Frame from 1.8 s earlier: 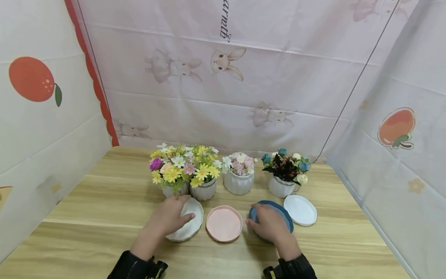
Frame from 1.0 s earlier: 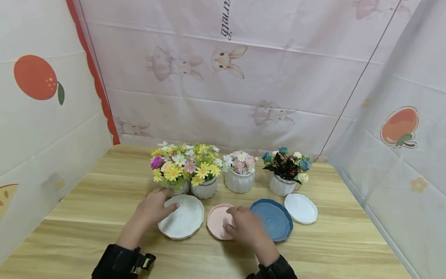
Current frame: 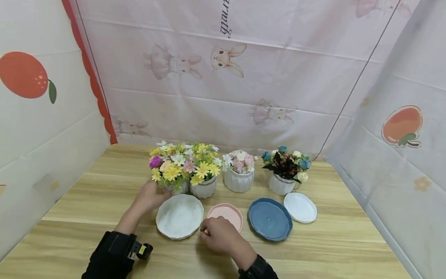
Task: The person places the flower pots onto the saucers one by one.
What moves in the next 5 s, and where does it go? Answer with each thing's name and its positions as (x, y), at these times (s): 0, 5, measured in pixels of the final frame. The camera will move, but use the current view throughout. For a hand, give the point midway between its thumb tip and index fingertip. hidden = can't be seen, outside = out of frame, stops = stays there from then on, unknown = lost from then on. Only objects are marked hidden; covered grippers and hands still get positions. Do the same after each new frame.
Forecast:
large white saucer: (180, 216) (163, 218)
right hand: (197, 234) (184, 224)

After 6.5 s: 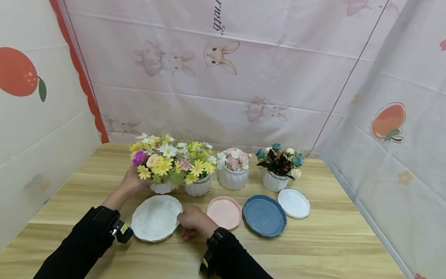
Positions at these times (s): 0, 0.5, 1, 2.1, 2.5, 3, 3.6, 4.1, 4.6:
large white saucer: (157, 219) (157, 218) (157, 218) (157, 220) (157, 220) (156, 220) (150, 215) (145, 212) (142, 209)
white pot with purple, peach and yellow flowers: (157, 166) (152, 172) (149, 181) (151, 197) (151, 196) (150, 196) (143, 190) (139, 186) (135, 184)
left hand: (147, 168) (148, 176) (149, 187) (153, 200) (153, 201) (151, 202) (141, 198) (137, 195) (134, 191)
right hand: (179, 222) (180, 223) (180, 223) (180, 222) (180, 224) (181, 224) (174, 217) (166, 214) (164, 214)

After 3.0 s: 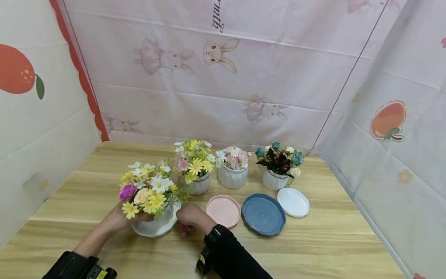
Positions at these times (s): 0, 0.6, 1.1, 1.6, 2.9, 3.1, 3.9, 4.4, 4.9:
large white saucer: (155, 218) (148, 213) (143, 209) (140, 207) stops
white pot with purple, peach and yellow flowers: (148, 194) (142, 188) (138, 185) (134, 182) stops
left hand: (149, 200) (140, 196) (135, 193) (132, 189) (134, 187) (134, 188) (119, 212) (124, 213) (142, 221)
right hand: (179, 222) (172, 216) (165, 212) (163, 212) (160, 212) (156, 216) (158, 218) (166, 217) (182, 211)

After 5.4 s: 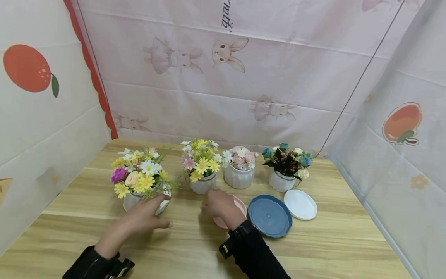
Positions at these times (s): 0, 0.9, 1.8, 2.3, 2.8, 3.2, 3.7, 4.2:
pink saucer: (230, 212) (230, 212) (229, 212) (229, 212) (226, 209) (226, 209) (227, 203) (224, 203)
left hand: (170, 209) (187, 185) (196, 176) (202, 171) stops
right hand: (203, 206) (219, 201) (237, 203) stops

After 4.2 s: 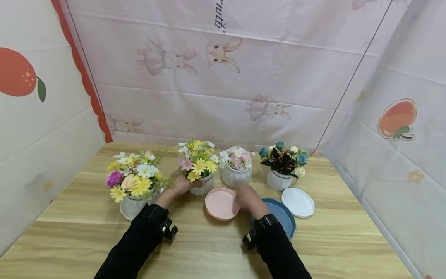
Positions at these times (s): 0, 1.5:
pink saucer: (222, 204) (190, 209)
right hand: (235, 202) (205, 207)

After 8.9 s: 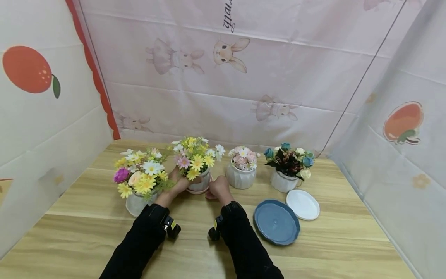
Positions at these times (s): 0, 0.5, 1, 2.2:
right hand: (207, 186) (207, 184) (205, 186) (209, 195)

